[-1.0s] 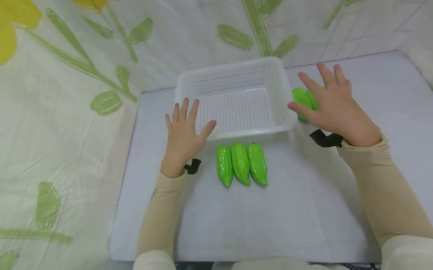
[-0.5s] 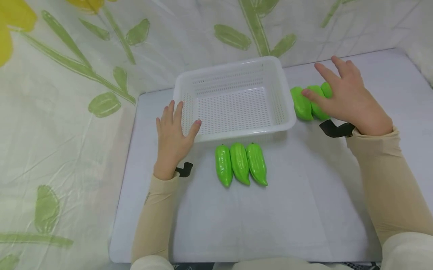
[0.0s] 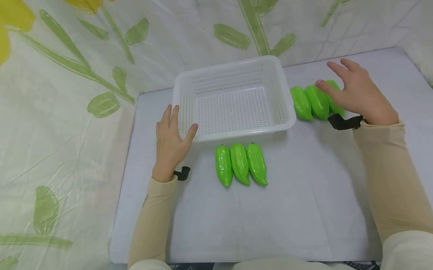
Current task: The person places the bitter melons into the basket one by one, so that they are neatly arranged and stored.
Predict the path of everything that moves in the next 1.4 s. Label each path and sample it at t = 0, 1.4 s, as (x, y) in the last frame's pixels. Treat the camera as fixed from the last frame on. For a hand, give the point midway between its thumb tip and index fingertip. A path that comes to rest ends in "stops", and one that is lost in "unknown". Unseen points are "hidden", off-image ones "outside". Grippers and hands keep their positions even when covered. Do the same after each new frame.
right hand: (323, 73) (328, 83)

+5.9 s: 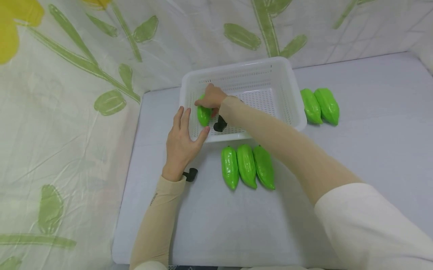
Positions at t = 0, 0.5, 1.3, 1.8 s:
right hand: (199, 97) (201, 88) (205, 83) (219, 76)

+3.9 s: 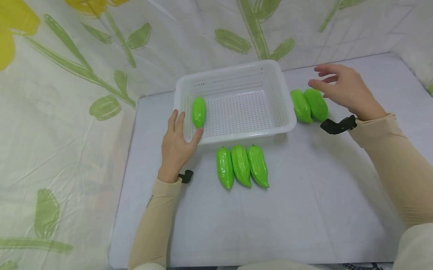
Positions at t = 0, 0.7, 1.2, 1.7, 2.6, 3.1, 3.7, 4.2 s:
green bitter melon: (317, 105) (317, 105) (317, 105) (317, 104) (316, 104) (320, 100) (323, 91) (319, 82)
right hand: (310, 75) (316, 81) (311, 86) (307, 90) (307, 90) (312, 85) (317, 75) (313, 64)

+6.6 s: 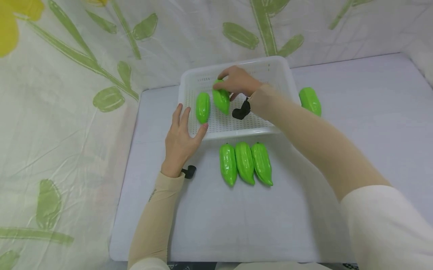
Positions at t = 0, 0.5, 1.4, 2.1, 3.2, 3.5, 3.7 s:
green bitter melon: (221, 97) (219, 105) (216, 110) stops
right hand: (213, 84) (212, 91) (211, 99) (211, 98) (208, 88) (214, 85) (222, 84)

